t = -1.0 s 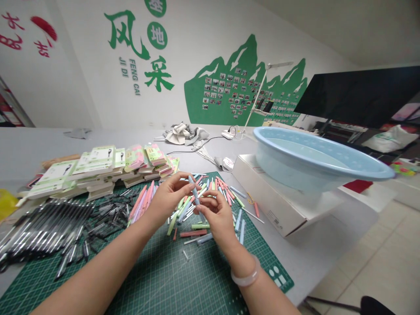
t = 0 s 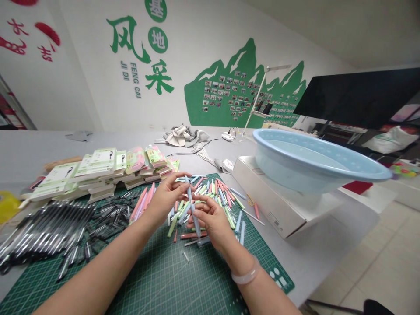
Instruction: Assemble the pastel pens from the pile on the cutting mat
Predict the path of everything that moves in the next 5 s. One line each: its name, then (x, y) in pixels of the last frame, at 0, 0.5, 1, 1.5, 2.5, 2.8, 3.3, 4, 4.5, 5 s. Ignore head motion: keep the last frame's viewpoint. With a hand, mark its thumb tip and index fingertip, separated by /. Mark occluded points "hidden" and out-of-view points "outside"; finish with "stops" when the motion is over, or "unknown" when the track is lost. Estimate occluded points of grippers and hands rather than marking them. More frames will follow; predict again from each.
light blue pen tip section: (188, 187) (188, 190) (185, 193) (159, 189) (161, 229) (161, 242) stops
light blue pen barrel: (196, 220) (196, 224) (195, 227) (196, 232) (194, 214) (191, 210) (188, 206) (197, 199) (189, 195) (185, 196)
thin white pen refill: hidden hidden hidden (158, 211) (143, 269) stops
left hand: (190, 183)/(191, 176) (190, 185)/(190, 184) (189, 195)/(188, 188) (165, 194)/(165, 187) (192, 214)/(195, 210) (182, 200)/(184, 198) (180, 197)/(180, 194) (195, 186)/(197, 185) (184, 181)/(185, 178) (176, 185)/(176, 181)
right hand: (194, 212)/(195, 200) (194, 213)/(192, 204) (192, 216)/(196, 206) (192, 219)/(188, 209) (197, 209)/(195, 209) (198, 211)/(194, 206) (198, 215)/(191, 205) (201, 211)/(196, 200) stops

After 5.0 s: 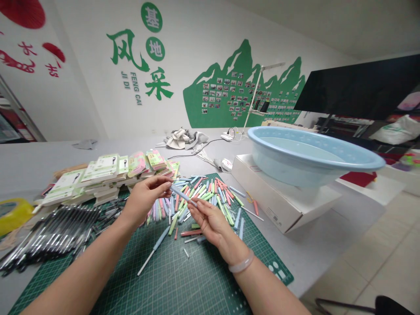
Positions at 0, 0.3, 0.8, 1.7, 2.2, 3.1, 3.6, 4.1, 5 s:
light blue pen barrel: (182, 194) (182, 194) (191, 201) (193, 203) (193, 204) (182, 196) (191, 198) (191, 199) (195, 199)
left hand: (173, 184)/(173, 181) (171, 185)/(170, 182) (190, 202)/(192, 197) (190, 203)/(190, 204) (189, 206)/(191, 206) (172, 188)/(172, 183) (182, 195)/(184, 191) (183, 197)/(184, 195) (188, 202)/(187, 200)
right hand: (197, 203)/(195, 199) (198, 202)/(195, 200) (200, 198)/(200, 197) (199, 204)/(196, 204) (198, 204)/(196, 205) (200, 200)/(199, 200) (203, 198)/(202, 199) (203, 198)/(201, 198) (204, 199)/(201, 194)

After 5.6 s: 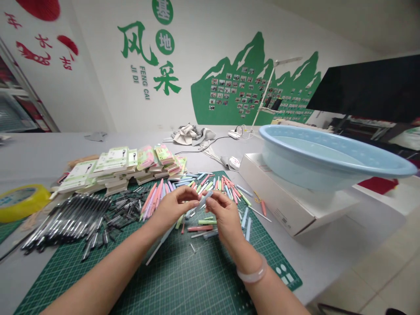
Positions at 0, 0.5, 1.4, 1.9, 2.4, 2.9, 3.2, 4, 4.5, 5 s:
light blue pen tip section: (167, 234) (169, 229) (179, 172) (194, 180) (196, 189) (195, 190) (194, 190) (191, 190) (192, 194) (191, 194)
light blue pen barrel: (205, 198) (205, 200) (200, 203) (198, 203) (200, 210) (201, 215) (201, 215) (197, 216) (199, 219) (200, 222)
thin white pen refill: (154, 254) (147, 261) (185, 192) (196, 195) hidden hidden hidden hidden hidden hidden
left hand: (197, 202)/(197, 198) (163, 237)/(166, 234) (186, 182)/(183, 175) (199, 190)/(197, 183) (199, 198)/(198, 195) (198, 197)/(201, 194) (197, 197)/(201, 194) (197, 199)/(202, 193) (198, 196)/(192, 197) (199, 196)/(190, 199)
right hand: (207, 200)/(204, 195) (204, 201)/(203, 199) (199, 206)/(198, 204) (198, 208)/(196, 204) (198, 207)/(197, 203) (200, 204)/(196, 202) (199, 204)/(197, 203) (194, 207)/(191, 206) (191, 212)/(198, 211) (190, 212)/(197, 212)

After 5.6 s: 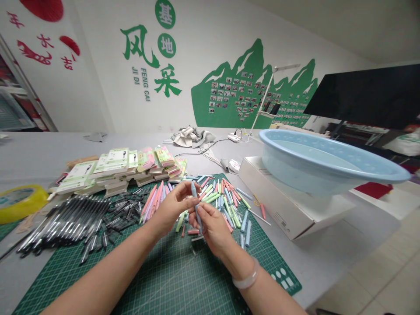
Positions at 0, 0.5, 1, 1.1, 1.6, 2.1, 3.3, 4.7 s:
left hand: (199, 199)/(200, 190) (195, 198)/(201, 196) (195, 198)/(201, 196) (195, 197)/(201, 196) (194, 197)/(201, 195) (196, 197)/(199, 191) (194, 197)/(199, 194) (197, 200)/(198, 198)

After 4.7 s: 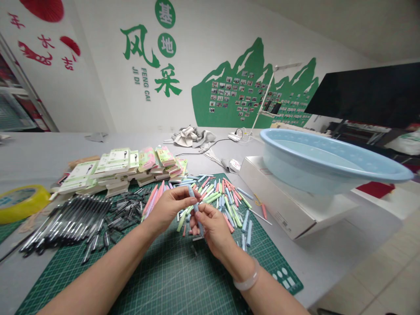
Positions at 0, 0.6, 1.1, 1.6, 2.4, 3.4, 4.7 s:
light blue pen tip section: (192, 195) (194, 191) (195, 194) (192, 195) (193, 195) (188, 188) (182, 189)
left hand: (198, 199)/(199, 198) (197, 197)/(197, 193) (196, 197)/(199, 195) (199, 198)/(195, 199) (197, 198)/(198, 198) (195, 193)/(196, 191) (194, 193)/(196, 192)

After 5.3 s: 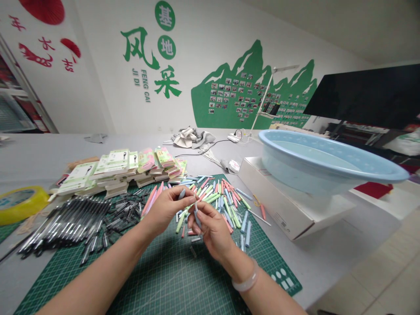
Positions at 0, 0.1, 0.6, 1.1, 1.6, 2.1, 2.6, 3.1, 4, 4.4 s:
light blue pen tip section: (182, 193) (182, 193) (181, 186) (179, 184) (185, 189) (191, 196) (191, 196) (190, 195) (190, 195) (187, 188)
light blue pen barrel: (198, 220) (198, 220) (198, 221) (197, 223) (198, 223) (198, 212) (199, 210) (199, 209) (197, 210) (196, 212)
left hand: (197, 198)/(194, 202) (196, 198)/(194, 201) (185, 185)/(193, 186) (178, 177)/(183, 181) (187, 185)/(190, 189) (197, 195)/(198, 196) (197, 195)/(197, 197) (194, 196)/(198, 193) (195, 195)/(192, 193) (188, 188)/(190, 183)

